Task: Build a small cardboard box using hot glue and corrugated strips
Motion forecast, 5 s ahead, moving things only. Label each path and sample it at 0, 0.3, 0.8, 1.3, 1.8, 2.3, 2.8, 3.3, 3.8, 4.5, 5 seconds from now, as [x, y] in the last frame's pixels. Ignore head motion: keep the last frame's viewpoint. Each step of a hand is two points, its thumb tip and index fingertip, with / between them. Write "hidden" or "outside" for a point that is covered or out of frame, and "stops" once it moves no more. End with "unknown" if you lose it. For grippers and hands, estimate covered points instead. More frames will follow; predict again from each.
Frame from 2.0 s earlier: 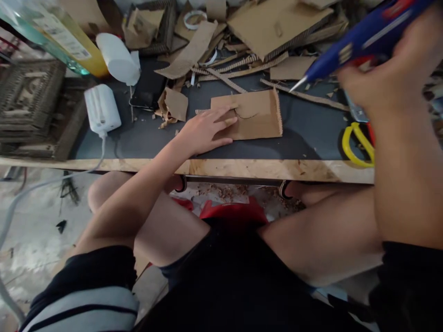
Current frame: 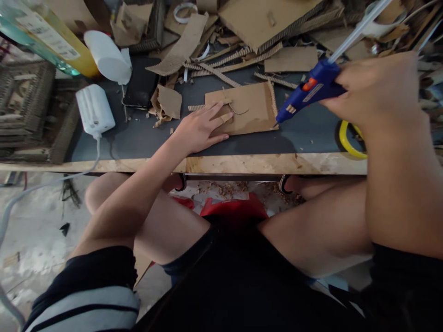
blue hot glue gun: [314, 87] [310, 87] [301, 91] [291, 95] [291, 94] [284, 97] [299, 85] [286, 92] [286, 93] [307, 89] [312, 91]
right hand: [315, 99]/[331, 93] [310, 101]/[325, 96] [301, 100]/[308, 98] [291, 99]/[294, 100] [284, 100]/[295, 98] [277, 105]/[286, 96] [290, 103]/[302, 89] [286, 104]/[290, 99] [288, 106]/[291, 103] [308, 104]/[317, 100] [317, 102]/[320, 97]

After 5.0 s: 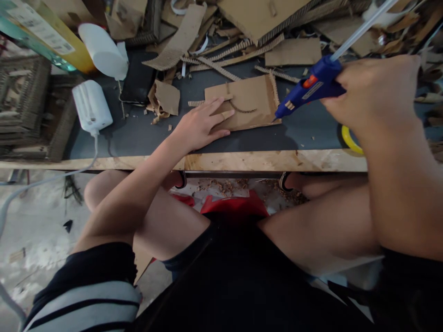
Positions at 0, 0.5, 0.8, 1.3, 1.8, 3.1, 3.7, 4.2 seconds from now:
blue hot glue gun: [314, 85] [336, 59] [285, 83] [284, 87] [287, 85] [302, 73] [373, 39] [336, 69]
short corrugated cardboard strip: [210, 101] [211, 100] [214, 99] [215, 99] [215, 99] [215, 99] [212, 105] [215, 108]
left hand: [226, 131]/[234, 112] [228, 130]/[238, 110] [231, 129]/[238, 110] [230, 129]/[239, 110] [230, 129]/[238, 110] [232, 129]/[239, 111] [212, 105]/[217, 89] [206, 111]/[201, 107]
right hand: [319, 97]/[323, 92] [304, 81]/[324, 73] [282, 102]/[291, 84] [287, 105]/[290, 91] [294, 101]/[297, 87] [300, 93]/[310, 77] [338, 64]/[411, 28] [345, 70]/[368, 40]

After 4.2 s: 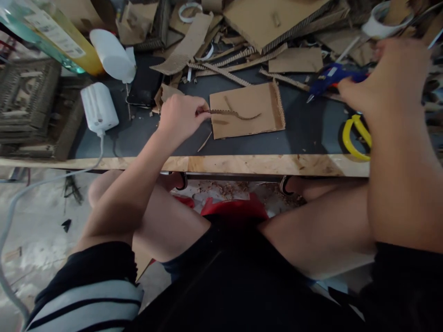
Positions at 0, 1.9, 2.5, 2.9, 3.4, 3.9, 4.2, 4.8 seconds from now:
short corrugated cardboard strip: [219, 112] [258, 129] [262, 129] [259, 130] [259, 130] [260, 130] stops
left hand: [210, 114]/[205, 111] [240, 133]/[240, 134] [236, 133]/[235, 134] [236, 135]/[234, 134] [235, 135]/[236, 132] [236, 133]/[239, 131] [239, 139]/[236, 132] [239, 134]/[238, 135]
right hand: [345, 78]/[367, 51] [285, 121]/[275, 126] [298, 108]/[286, 112] [278, 124]/[276, 133] [279, 121]/[276, 135] [281, 120]/[280, 135] [275, 122]/[271, 132] [338, 97]/[353, 62]

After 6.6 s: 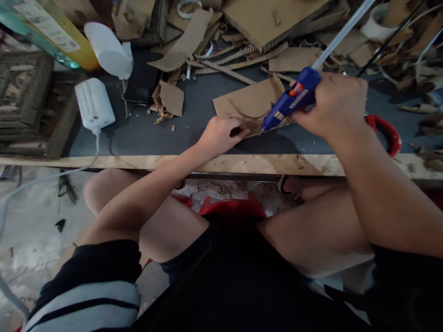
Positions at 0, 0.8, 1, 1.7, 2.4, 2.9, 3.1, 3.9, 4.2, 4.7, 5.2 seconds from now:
blue hot glue gun: [294, 97] hidden hidden [287, 104] [292, 99] [291, 99] [291, 99] [345, 65] [325, 73] [341, 65] [341, 65]

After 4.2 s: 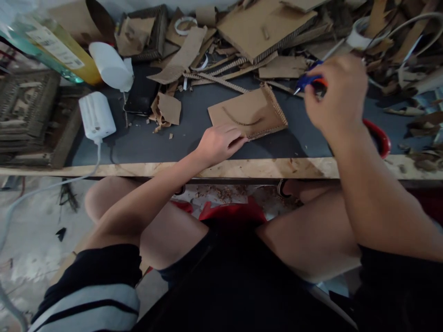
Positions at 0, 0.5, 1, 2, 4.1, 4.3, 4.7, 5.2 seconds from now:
blue hot glue gun: [311, 82] [324, 74] stops
rectangular cardboard box base: [248, 114] [245, 113] [246, 113] [245, 113] [245, 114] [246, 117] [238, 123] [237, 123]
short corrugated cardboard strip: [264, 133] [259, 135] [258, 136] [256, 137] [257, 135] [258, 136] [250, 139] [247, 140]
thin curved cardboard sliver: [241, 123] [241, 123] [241, 123] [241, 123] [241, 123] [241, 123] [230, 129] [233, 129]
left hand: [244, 137]/[239, 142] [243, 139]/[239, 142] [242, 139]/[239, 142] [242, 139]/[239, 142] [231, 132]/[232, 139] [222, 126]/[226, 130] [213, 127]/[210, 125] [219, 135]/[223, 122]
right hand: [303, 91]/[302, 79] [264, 129]/[255, 134] [263, 129]/[258, 136] [261, 132]/[255, 136] [269, 122]/[257, 124] [283, 113]/[271, 108] [284, 122]/[282, 115] [263, 126]/[257, 133]

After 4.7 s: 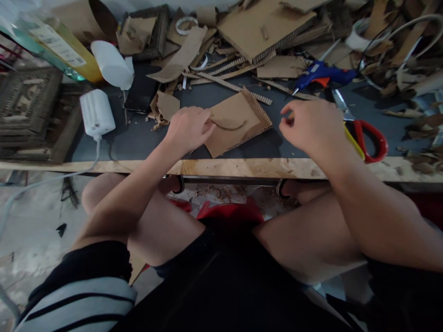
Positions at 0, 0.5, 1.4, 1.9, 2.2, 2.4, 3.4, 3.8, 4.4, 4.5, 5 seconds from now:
rectangular cardboard box base: [237, 123] [235, 123] [232, 124] [233, 123] [240, 126] [245, 134] [240, 134] [238, 128] stops
short corrugated cardboard strip: [248, 139] [246, 140] [247, 139] [239, 145] [268, 113] [271, 111] [231, 112] [227, 106] [235, 103] [236, 104] [233, 103]
thin curved cardboard sliver: [228, 128] [232, 128] [225, 119] [203, 96] stops
left hand: [211, 126]/[209, 124] [217, 134]/[222, 122] [207, 125]/[207, 127] [215, 130]/[211, 112] [223, 143]/[212, 137] [233, 164]/[224, 165] [208, 154]/[212, 155] [208, 140]/[213, 151] [194, 130]/[209, 140] [198, 131]/[210, 140] [226, 155]/[232, 139]
right hand: [282, 122]/[281, 115] [261, 126]/[255, 133] [267, 116]/[260, 117] [241, 147]/[236, 135] [249, 132]/[247, 134] [252, 134]/[251, 136] [255, 156]/[235, 142] [262, 144]/[245, 135] [246, 150]/[244, 135] [245, 145]/[244, 136] [243, 94]/[242, 94]

